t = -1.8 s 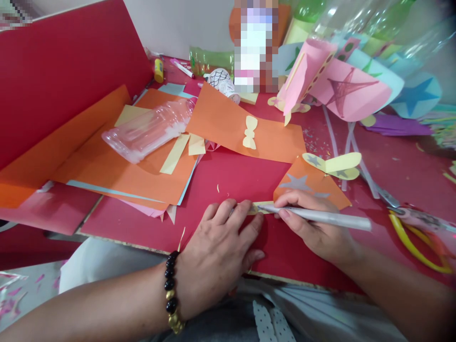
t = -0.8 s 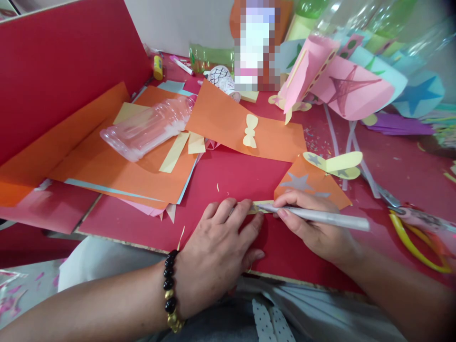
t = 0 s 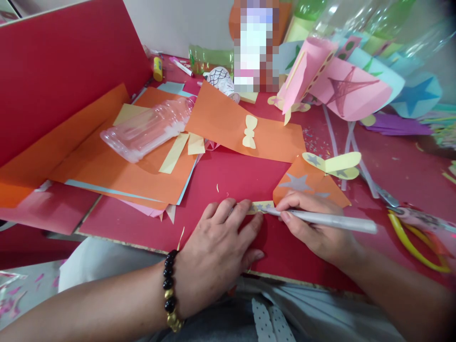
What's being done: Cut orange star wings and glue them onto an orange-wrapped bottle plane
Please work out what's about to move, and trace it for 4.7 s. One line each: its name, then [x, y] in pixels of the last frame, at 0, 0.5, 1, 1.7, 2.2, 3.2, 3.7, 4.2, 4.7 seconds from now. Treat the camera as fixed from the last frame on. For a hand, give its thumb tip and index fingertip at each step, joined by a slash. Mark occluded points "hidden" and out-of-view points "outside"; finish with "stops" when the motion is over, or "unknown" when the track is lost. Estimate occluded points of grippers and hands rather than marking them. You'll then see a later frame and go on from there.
white marker pen: [321, 219] [321, 216] [318, 217] [318, 215] [335, 211] [331, 211] stops
right hand: [283, 212]/[281, 217] [283, 208]/[281, 209] [282, 209]/[280, 211] [281, 207]/[280, 209] [294, 202]/[292, 207] [290, 203]/[291, 209] stops

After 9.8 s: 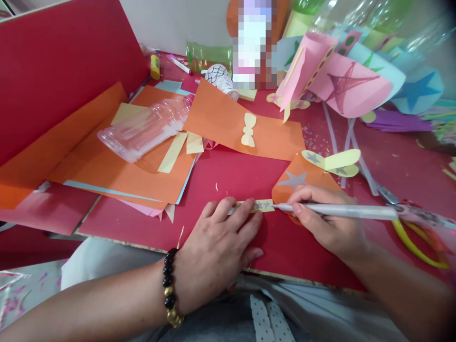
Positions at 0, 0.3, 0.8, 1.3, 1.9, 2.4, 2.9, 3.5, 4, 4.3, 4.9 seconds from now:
white marker pen: [335, 210] [331, 210] [333, 209] [359, 201] [348, 189] hidden hidden outside outside outside [305, 223]
left hand: [260, 246]/[263, 215] [260, 246]/[263, 215] [261, 245]/[263, 215] [259, 246]/[264, 215] [253, 234]/[252, 211] outside outside outside outside outside [245, 252]/[245, 225]
right hand: [293, 205]/[293, 212] [290, 205]/[290, 212] [291, 204]/[292, 212] [316, 192]/[310, 195] [326, 179]/[313, 176] unknown

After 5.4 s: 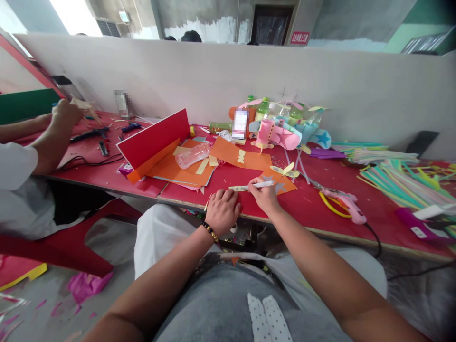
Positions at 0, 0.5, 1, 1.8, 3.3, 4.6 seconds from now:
white marker pen: [261, 184] [261, 185] [294, 197] [307, 201] [300, 202] [300, 202]
yellow paper strip with stars: [239, 188] [239, 188] [239, 188] [239, 183] [247, 184] [247, 184]
orange paper wing with star: [268, 175] [268, 175] [268, 175] [268, 175] [261, 194] [267, 192]
orange paper wing with star: [282, 186] [282, 186] [282, 186] [282, 186] [282, 193] [282, 197]
left hand: [240, 204]/[239, 193] [240, 204]/[239, 193] [239, 203]/[240, 194] [254, 205]/[255, 192] [245, 215]/[252, 209] [255, 189]/[251, 187]
right hand: [250, 185]/[250, 188] [250, 184]/[250, 186] [291, 193]/[287, 186] [309, 199]/[298, 191] [291, 191]/[294, 192] [287, 189]/[289, 191]

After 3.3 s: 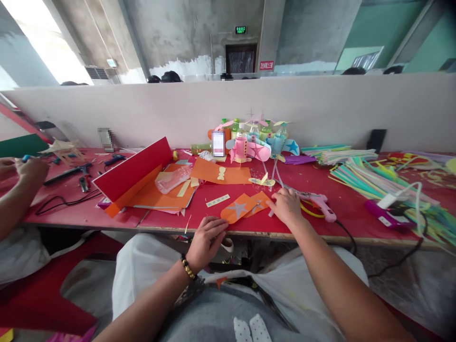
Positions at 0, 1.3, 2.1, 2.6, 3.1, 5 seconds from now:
orange paper wing with star: [237, 208] [245, 205] [248, 199] [248, 203] [249, 205] [267, 175]
left hand: [223, 231]/[230, 224] [231, 204]/[229, 202] [231, 196]/[231, 196] [240, 207]/[233, 196] [240, 208]/[234, 198] [219, 205]/[217, 197]
right hand: [269, 200]/[272, 200] [260, 200]/[263, 201] [264, 196]/[269, 200] [264, 197]/[263, 191] [264, 202]/[262, 196] [279, 172]/[283, 170]

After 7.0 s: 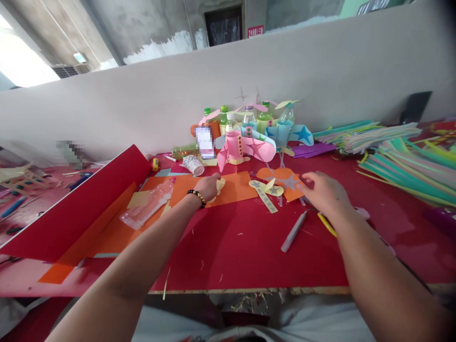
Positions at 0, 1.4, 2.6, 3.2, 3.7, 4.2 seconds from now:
clear plastic bottle with pink cap: [147, 204] [147, 196] [228, 233] [236, 234] [240, 228] [249, 235]
orange paper rectangle: [221, 191] [221, 191] [221, 191] [221, 191] [211, 193] [215, 212]
yellow butterfly-shaped paper cutout: [219, 185] [262, 188] stops
left hand: [216, 189]/[221, 180] [147, 205]/[133, 189] [217, 250]/[217, 226] [199, 251]/[210, 225] [180, 222]/[191, 211] [215, 256]/[229, 239]
right hand: [299, 185]/[302, 178] [298, 181]/[299, 177] [284, 240]/[278, 232] [276, 251]/[270, 235] [274, 252]/[271, 234] [272, 260]/[268, 237]

